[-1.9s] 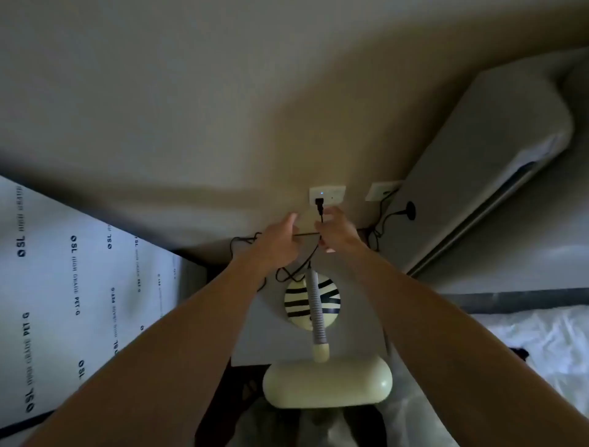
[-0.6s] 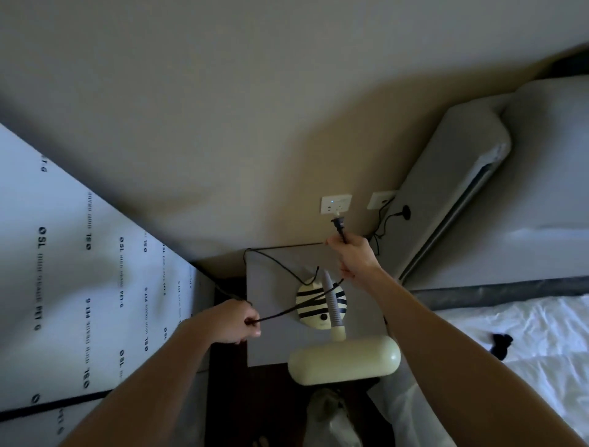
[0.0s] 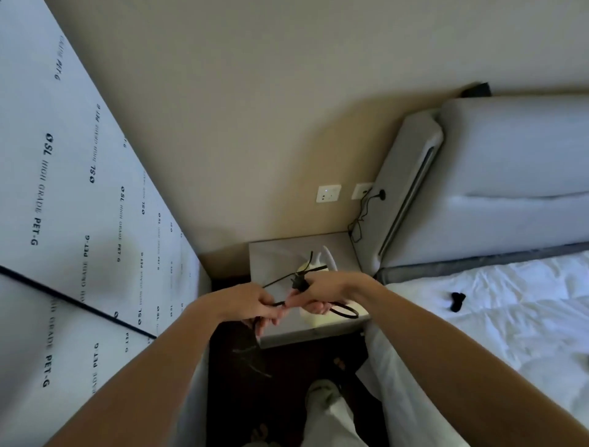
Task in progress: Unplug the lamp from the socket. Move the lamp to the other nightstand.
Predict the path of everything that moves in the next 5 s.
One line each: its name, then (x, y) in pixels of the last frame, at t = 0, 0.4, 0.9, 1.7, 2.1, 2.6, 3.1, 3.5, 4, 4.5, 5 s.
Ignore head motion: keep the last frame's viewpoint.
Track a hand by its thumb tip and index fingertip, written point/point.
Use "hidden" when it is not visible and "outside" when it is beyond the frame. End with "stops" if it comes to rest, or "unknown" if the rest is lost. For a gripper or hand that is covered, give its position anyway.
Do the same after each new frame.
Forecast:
yellow bee-striped desk lamp: (311, 273) (311, 273) (311, 273) (316, 274) (320, 279) (312, 287) (341, 236) (397, 209) (524, 315) hidden hidden
black plug with power cord: (300, 282) (389, 307) (415, 194) (334, 264) (331, 269) (342, 265) (403, 191) outside hidden hidden hidden
left hand: (283, 315)/(276, 325) (341, 370)/(349, 352) (337, 276)/(341, 272) (305, 258)/(307, 257) (316, 262)/(325, 243) (316, 261)/(316, 258) (340, 206)/(342, 206) (415, 158)/(416, 156) outside unknown
right hand: (286, 305)/(290, 318) (401, 331)/(406, 339) (417, 201)/(408, 195) (326, 262)/(336, 265) (326, 271)/(332, 264) (338, 267)/(337, 265) (385, 200)/(400, 199) (531, 108)/(569, 114) outside unknown

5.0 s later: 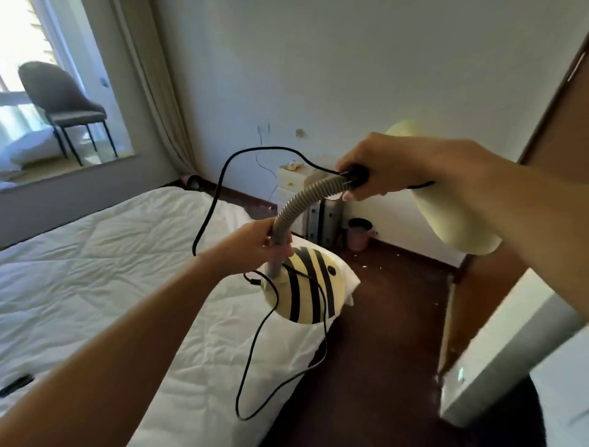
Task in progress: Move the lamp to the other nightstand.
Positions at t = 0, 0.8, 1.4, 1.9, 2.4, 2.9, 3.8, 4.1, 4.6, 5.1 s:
yellow bee-striped desk lamp: (304, 285) (384, 194) (408, 155) (356, 133) (307, 124) (259, 116) (195, 107) (167, 107) (114, 109) (47, 120)
black plug with power cord: (355, 175) (441, 147) (438, 123) (370, 108) (314, 104) (262, 99) (195, 93) (164, 94) (106, 96) (33, 108)
left hand: (291, 252)/(287, 245) (386, 180)/(389, 175) (400, 149)/(405, 145) (347, 132)/(349, 129) (298, 123)/(300, 119) (251, 116)/(251, 113) (188, 107)/(188, 104) (159, 106)/(158, 103) (102, 107)/(102, 103) (31, 119)/(30, 116)
right hand: (348, 193)/(352, 191) (431, 157)/(436, 153) (431, 130)/(436, 125) (367, 115)/(371, 109) (312, 108)/(313, 105) (261, 102)/(262, 100) (194, 95)/(194, 94) (163, 95)/(163, 94) (107, 99)/(106, 97) (35, 110)/(34, 109)

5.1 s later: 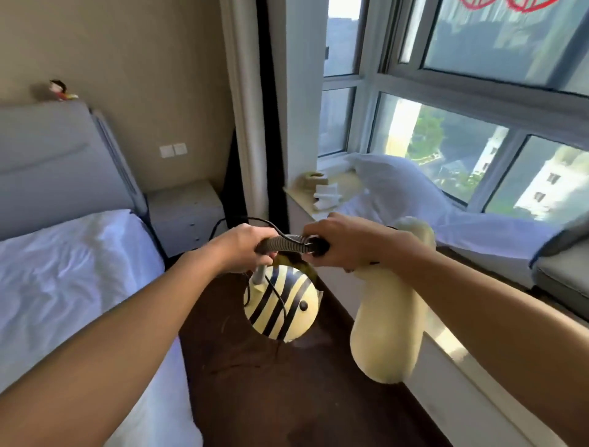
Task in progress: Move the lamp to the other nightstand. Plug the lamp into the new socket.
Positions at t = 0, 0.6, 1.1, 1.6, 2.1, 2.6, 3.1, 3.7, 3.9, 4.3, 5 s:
yellow bee-striped desk lamp: (282, 302) (201, 236) (181, 206) (174, 196) (184, 215) (194, 216) (194, 218) (194, 214) (191, 210) (186, 199) (187, 200)
black plug with power cord: (317, 246) (189, 151) (170, 131) (168, 141) (169, 166) (178, 175) (180, 175) (199, 155) (208, 152) (195, 155) (162, 72)
left hand: (273, 261)/(278, 253) (166, 166)/(167, 161) (154, 139)/(156, 133) (158, 138)/(158, 136) (162, 167)/(165, 160) (173, 175)/(175, 163) (176, 172)/(178, 166) (163, 170)/(167, 169) (158, 164)/(161, 164) (160, 159)/(161, 158) (131, 132)/(131, 136)
right hand: (308, 255)/(312, 251) (182, 156)/(186, 153) (165, 132)/(168, 132) (167, 139)/(169, 137) (169, 164)/(171, 162) (177, 174)/(180, 171) (179, 175)/(181, 173) (197, 156)/(200, 152) (207, 153)/(210, 152) (197, 158)/(198, 160) (154, 77)/(150, 78)

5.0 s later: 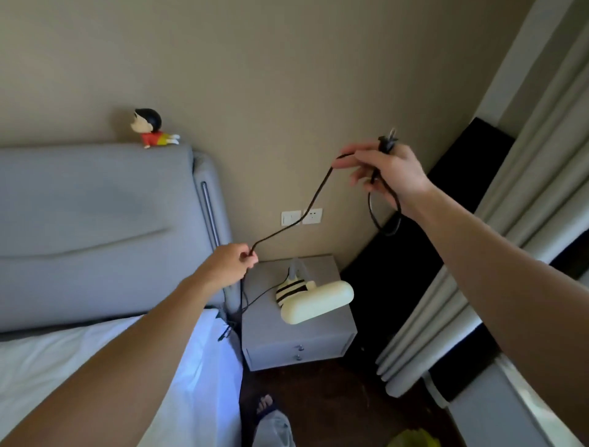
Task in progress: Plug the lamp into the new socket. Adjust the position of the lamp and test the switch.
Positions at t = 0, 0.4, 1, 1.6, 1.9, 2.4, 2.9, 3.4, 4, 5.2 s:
black plug with power cord: (387, 145) (399, 127) (407, 167) (369, 150) (354, 170) (323, 210) (314, 218) stops
left hand: (252, 258)/(250, 268) (268, 174)/(266, 180) (289, 180)/(290, 181) (270, 219)/(275, 216) (303, 205)/(307, 199) (324, 214)/(325, 218) (316, 216)/(314, 214) (315, 221)/(323, 210) (317, 222)/(320, 210) (301, 314)/(293, 289)
right hand: (356, 154)/(343, 155) (375, 134)/(365, 136) (397, 170)/(390, 171) (366, 153)/(362, 152) (347, 174)/(351, 171) (320, 208)/(321, 214) (312, 218)/(310, 221) (311, 219)/(309, 220) (311, 218)/(311, 218) (331, 278)/(331, 282)

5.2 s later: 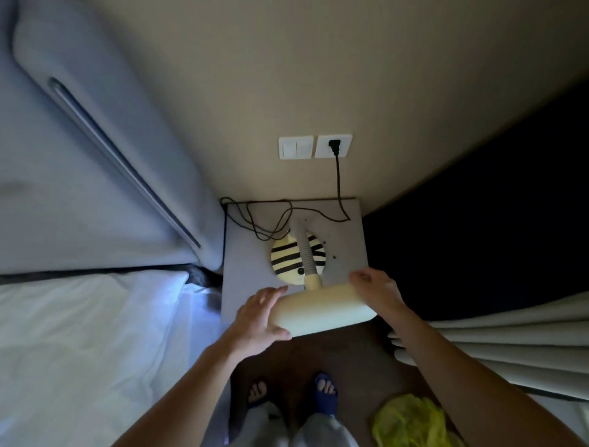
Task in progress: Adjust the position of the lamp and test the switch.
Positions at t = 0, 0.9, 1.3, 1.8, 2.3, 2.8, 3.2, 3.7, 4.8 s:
yellow bee-striped desk lamp: (298, 258) (307, 269) (298, 266) (296, 269) (296, 274) (296, 277) (298, 265) stops
left hand: (291, 335)/(285, 286) (293, 293)/(295, 276) (289, 290)/(293, 274) (291, 293)/(294, 275) (295, 297)/(298, 277) (293, 305)/(296, 281) (294, 291)/(295, 273) stops
right hand: (351, 274)/(349, 278) (308, 333)/(311, 304) (295, 325)/(299, 296) (293, 320)/(300, 291) (286, 260)/(290, 238) (288, 263)/(286, 234) (316, 293)/(312, 288) (299, 292)/(300, 272) (321, 293)/(336, 278)

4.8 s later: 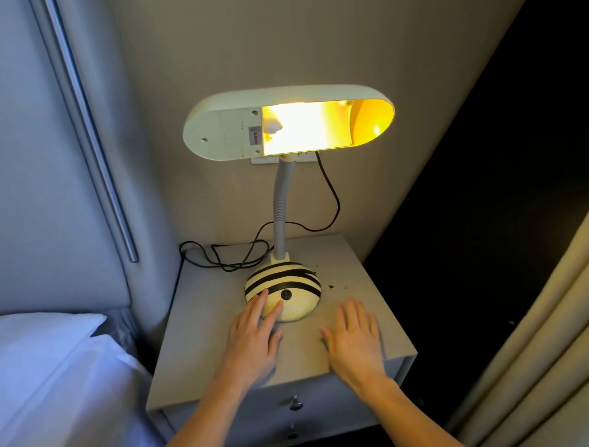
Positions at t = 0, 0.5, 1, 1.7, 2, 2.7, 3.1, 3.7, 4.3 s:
right hand: (323, 326)/(339, 305) (287, 318)/(289, 287) stops

